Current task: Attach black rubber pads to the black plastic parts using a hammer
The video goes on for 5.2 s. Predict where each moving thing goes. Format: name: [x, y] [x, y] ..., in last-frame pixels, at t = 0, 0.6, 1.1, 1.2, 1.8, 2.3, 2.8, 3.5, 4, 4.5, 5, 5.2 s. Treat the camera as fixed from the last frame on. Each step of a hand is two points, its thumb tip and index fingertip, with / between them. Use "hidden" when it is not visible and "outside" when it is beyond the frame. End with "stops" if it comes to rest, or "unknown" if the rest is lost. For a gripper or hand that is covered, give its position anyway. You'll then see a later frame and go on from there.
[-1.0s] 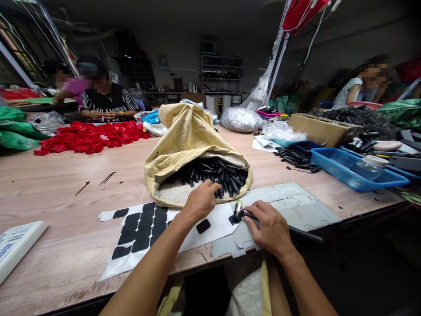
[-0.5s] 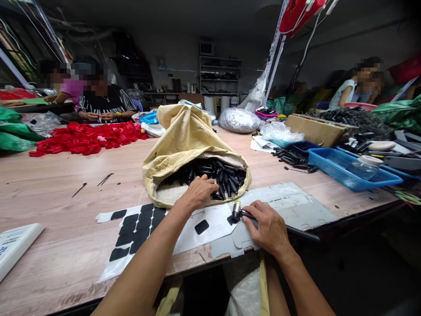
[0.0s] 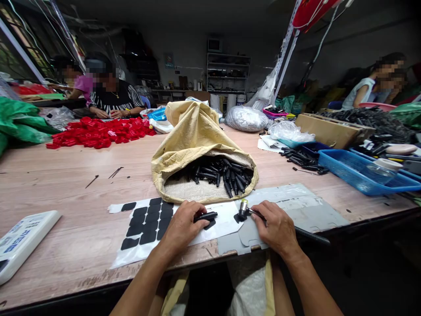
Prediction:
small mallet with black handle: [280, 224] [242, 230] [245, 230] [245, 236] [271, 226] stops
black tapered plastic part: [206, 217] [205, 220] [205, 220] [204, 220] [205, 216] [209, 220] [208, 220] [227, 271] hidden hidden hidden hidden
black tapered plastic part: hidden [202, 187] [202, 187] [202, 187] [202, 187] [202, 187] [202, 187] [202, 187] [202, 187] [203, 187] [207, 215] [206, 216]
left hand: [206, 220]/[206, 216] [206, 224]/[207, 218] [206, 224]/[207, 219] [206, 224]/[207, 218] [205, 215]/[208, 216] [206, 218]/[210, 219] [206, 213]/[204, 226] [225, 272]/[227, 277] [220, 311]/[227, 303] [201, 190]/[208, 190] [210, 218]/[213, 213] [211, 221]/[210, 214]
right hand: [256, 215]/[253, 212] [226, 218]/[216, 208] [227, 218]/[218, 207] [227, 219]/[218, 210] [245, 214]/[238, 209] [213, 224]/[215, 222] [213, 224]/[212, 217] [249, 218]/[247, 212] stops

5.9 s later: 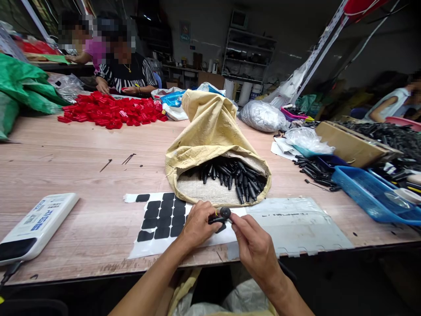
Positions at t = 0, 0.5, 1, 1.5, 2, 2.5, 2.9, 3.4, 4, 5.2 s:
small mallet with black handle: [256, 243] [258, 243] [278, 237] [279, 238] [279, 238] [277, 236] [279, 239] [280, 239] [280, 240] [265, 233]
black tapered plastic part: [216, 219] [217, 220] [219, 217] [223, 220] [223, 221] [218, 224] [234, 262] hidden hidden hidden
black tapered plastic part: hidden hidden hidden hidden hidden hidden hidden hidden [237, 190] [218, 214]
left hand: [220, 224]/[218, 224] [219, 224]/[221, 220] [221, 216]/[223, 218] [221, 220]/[224, 221] [220, 218]/[221, 224] [220, 216]/[212, 229] [234, 264]/[233, 260] [235, 253]/[236, 248] [237, 196]/[234, 196] [220, 219]/[220, 215]
right hand: [239, 230]/[228, 214] [242, 228]/[232, 215] [257, 226]/[251, 219] [225, 226]/[225, 222] [222, 225]/[227, 224] [248, 225]/[246, 217] [254, 226]/[254, 226] [255, 228]/[254, 226] [256, 228]/[255, 225] [245, 221]/[238, 210]

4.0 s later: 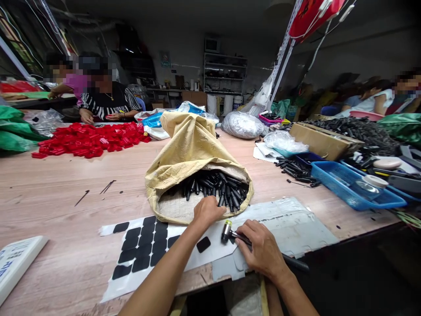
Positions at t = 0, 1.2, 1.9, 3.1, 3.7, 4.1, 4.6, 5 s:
small mallet with black handle: [263, 248] [246, 244] [237, 238] [260, 242] stops
black tapered plastic part: [220, 202] [202, 231] [202, 233] [201, 229] [206, 235] [205, 237] [203, 238] hidden
left hand: [221, 208]/[218, 209] [204, 236]/[203, 232] [203, 238]/[202, 232] [201, 228]/[204, 232] [206, 235]/[207, 238] [204, 235]/[203, 241] [204, 241]/[205, 238] [220, 291]/[216, 290]
right hand: [240, 240]/[239, 237] [227, 234]/[220, 224] [221, 231]/[211, 217] [240, 234]/[232, 225] [212, 242]/[213, 236] [209, 242]/[211, 241] [233, 235]/[230, 224] [241, 233]/[240, 234]

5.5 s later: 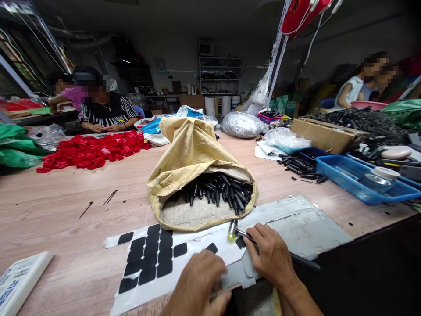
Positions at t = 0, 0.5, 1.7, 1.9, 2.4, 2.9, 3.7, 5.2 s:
small mallet with black handle: [271, 248] [271, 248] [251, 254] [245, 250] [250, 251] [272, 248] stops
black tapered plastic part: hidden [191, 196] [208, 238] [207, 238] [207, 237] [207, 237] [212, 243] [234, 309]
left hand: [226, 288]/[226, 277] [192, 202]/[189, 201] [209, 242]/[209, 238] [209, 242]/[208, 237] [208, 242]/[208, 237] [209, 237]/[210, 238] [211, 240]/[212, 243] outside/[235, 310]
right hand: [249, 238]/[247, 238] [249, 238]/[248, 238] [234, 240]/[224, 227] [229, 237]/[218, 224] [233, 237]/[223, 223] [249, 233]/[243, 228] [216, 251]/[223, 249] [244, 233]/[238, 220]

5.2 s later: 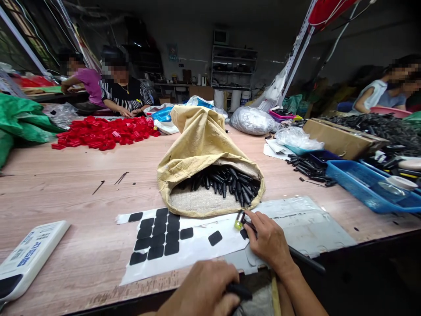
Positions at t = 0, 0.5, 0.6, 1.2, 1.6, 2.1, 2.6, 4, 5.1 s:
small mallet with black handle: [276, 241] [277, 241] [277, 241] [278, 241] [276, 242] [275, 243] [250, 248] [272, 239] [275, 243]
black tapered plastic part: hidden hidden hidden [202, 185] [209, 220] [210, 228] [210, 225] [213, 222] [215, 230]
left hand: [235, 299]/[237, 291] outside/[231, 314] [237, 299]/[239, 293] [202, 190]/[202, 189] [216, 227]/[216, 220] [210, 234]/[215, 228] [215, 232]/[216, 228] [214, 220]/[217, 224] [217, 233]/[219, 233]
right hand: [249, 224]/[245, 212] [249, 224]/[245, 212] [249, 224]/[245, 212] [249, 224]/[245, 212] [249, 225]/[246, 213] [253, 229]/[258, 231] [234, 233]/[226, 219] [255, 227]/[248, 219] [220, 234]/[223, 232]

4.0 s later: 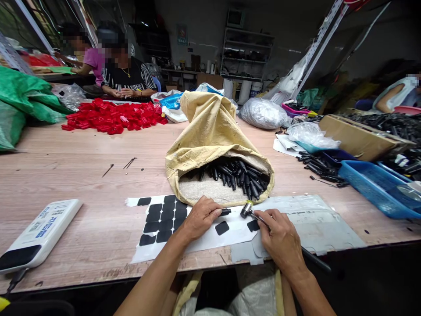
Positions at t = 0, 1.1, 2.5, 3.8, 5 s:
left hand: [222, 210]/[224, 215] [225, 223]/[227, 223] [224, 219]/[220, 226] [239, 193]/[237, 188] [224, 221]/[225, 216]
right hand: [263, 221]/[256, 212] [228, 224]/[230, 223] [241, 222]/[240, 208] [257, 223]/[257, 216] [259, 219]/[257, 218]

